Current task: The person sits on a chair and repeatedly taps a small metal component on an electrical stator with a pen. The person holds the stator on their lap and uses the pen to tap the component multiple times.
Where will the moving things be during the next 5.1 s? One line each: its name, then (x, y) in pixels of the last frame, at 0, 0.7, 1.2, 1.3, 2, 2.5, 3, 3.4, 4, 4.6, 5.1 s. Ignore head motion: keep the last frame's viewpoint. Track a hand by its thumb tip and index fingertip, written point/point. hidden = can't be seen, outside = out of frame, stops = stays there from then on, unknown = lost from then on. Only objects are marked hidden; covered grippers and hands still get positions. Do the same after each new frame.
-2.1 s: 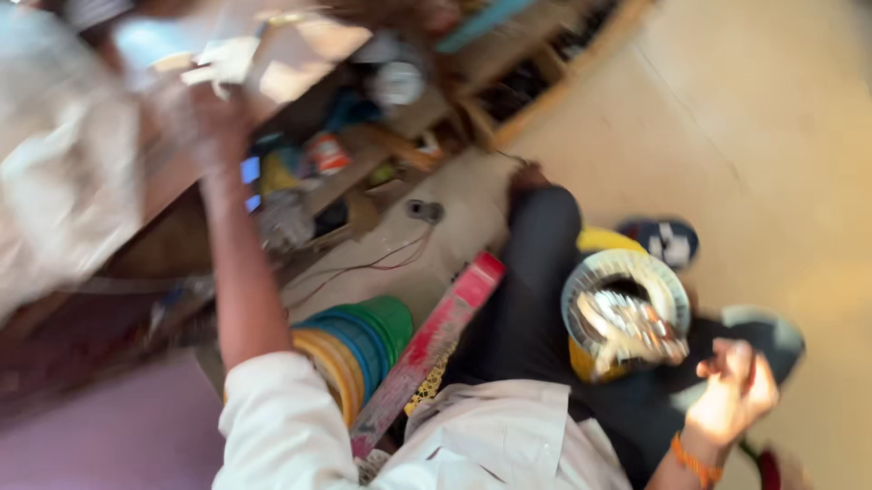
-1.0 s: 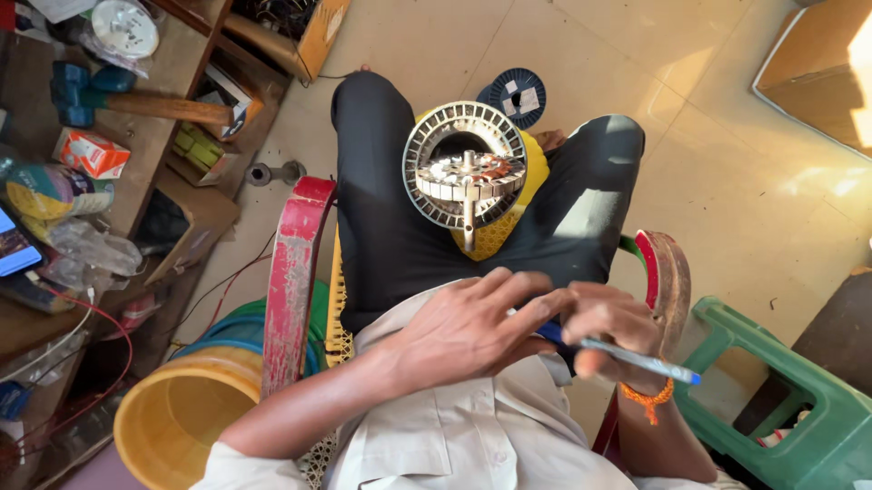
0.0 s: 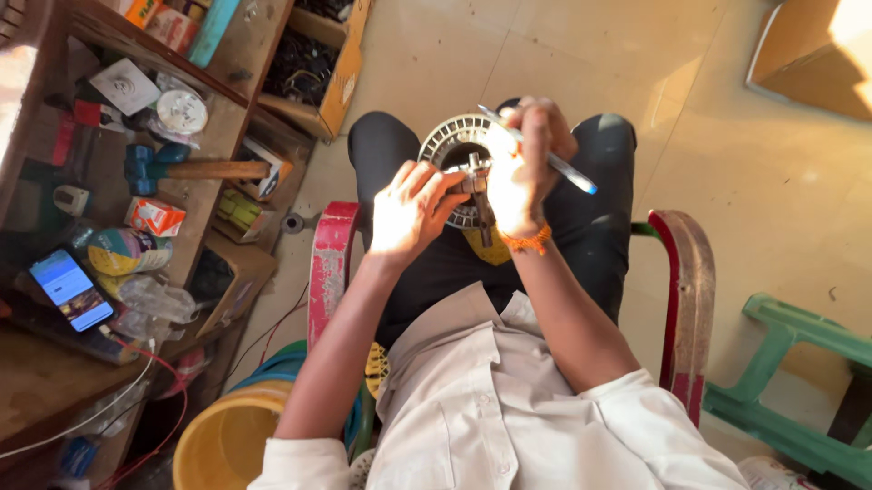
white pen with blue ends: (545, 155) (585, 161) (558, 181) (554, 182) (550, 178) (551, 177) (554, 174) (485, 169) (471, 154) hidden hidden
left hand: (464, 198)/(458, 176) (472, 184)/(469, 162) (485, 177)/(473, 160) (486, 178)/(473, 162) (487, 178)/(471, 162) (487, 179)/(472, 163) (418, 159)/(427, 96) (418, 169)/(415, 98) (428, 151)/(440, 108) outside outside
right hand: (550, 116)/(524, 137) (564, 133)/(555, 128) (508, 168)/(508, 166) (508, 170)/(509, 169) (506, 170)/(505, 168) (510, 170)/(508, 169) (526, 174)/(514, 159) (454, 175)/(446, 168) (437, 168)/(446, 169) (591, 135)/(576, 145) (524, 169)/(520, 179)

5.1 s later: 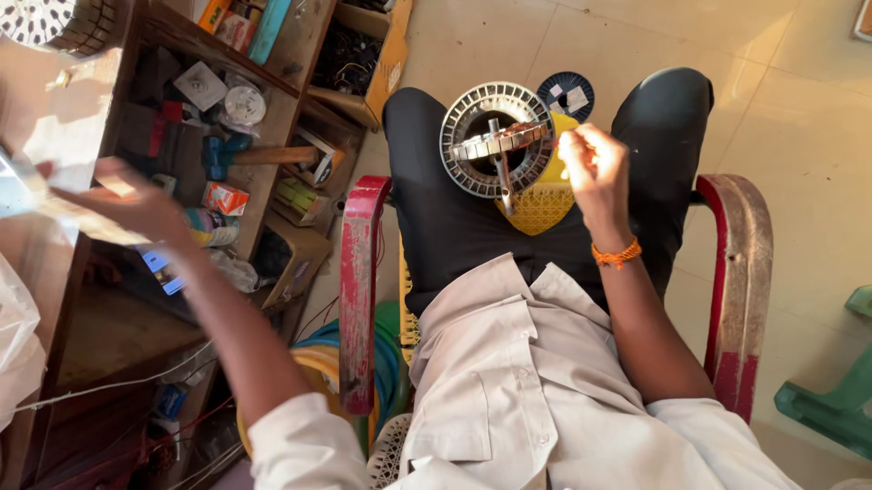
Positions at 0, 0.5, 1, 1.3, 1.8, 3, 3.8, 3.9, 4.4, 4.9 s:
metal stator with shaft and copper coils: (497, 142) (502, 138) (515, 132) (517, 133) (512, 136) (515, 129) (516, 128) (517, 131) (498, 138) (513, 133)
thin copper wire: hidden hidden (555, 141) (545, 107) hidden (553, 166) hidden hidden hidden (536, 163)
left hand: (87, 156)/(26, 163) (505, 159)/(491, 107) (516, 143)/(511, 118) (521, 143)/(516, 117) (518, 139)/(493, 98) (523, 141)/(513, 115) (499, 99)/(482, 53) (510, 110)/(491, 51) (505, 117)/(513, 97) (525, 151)/(516, 118)
right hand: (564, 138)/(561, 149) (518, 174)/(522, 159) (571, 143)/(570, 146) (552, 96)/(553, 100) (521, 47)/(525, 46) (569, 165)/(569, 164) (517, 77)/(522, 75) (517, 81)/(524, 81) (507, 143)/(516, 145) (549, 166)/(550, 166)

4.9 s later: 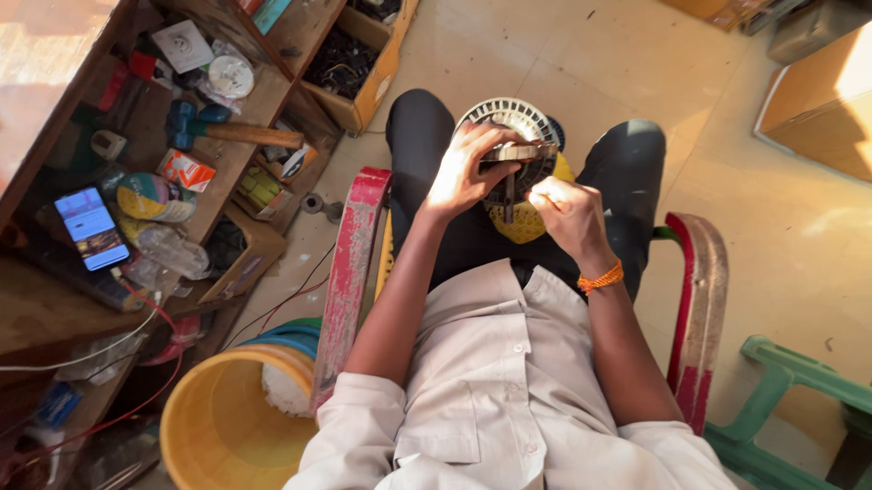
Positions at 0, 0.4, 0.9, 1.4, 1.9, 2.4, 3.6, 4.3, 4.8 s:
thin copper wire: (525, 186) (533, 147) (534, 156) (534, 163) (535, 171) (525, 137) hidden (521, 137) hidden
left hand: (518, 173)/(516, 141) (517, 164)/(515, 141) (505, 123)/(486, 76) (502, 138)/(510, 123) (515, 167)/(514, 146) (517, 166)/(514, 142) (511, 167)/(514, 132) (519, 167)/(515, 140) (510, 143)/(500, 86)
right hand: (537, 191)/(537, 191) (549, 145)/(547, 146) (514, 103)/(517, 104) (497, 184)/(501, 184) (557, 179)/(560, 180) (533, 131)/(539, 132) (524, 190)/(528, 196) (532, 128)/(544, 131) (524, 94)/(534, 96)

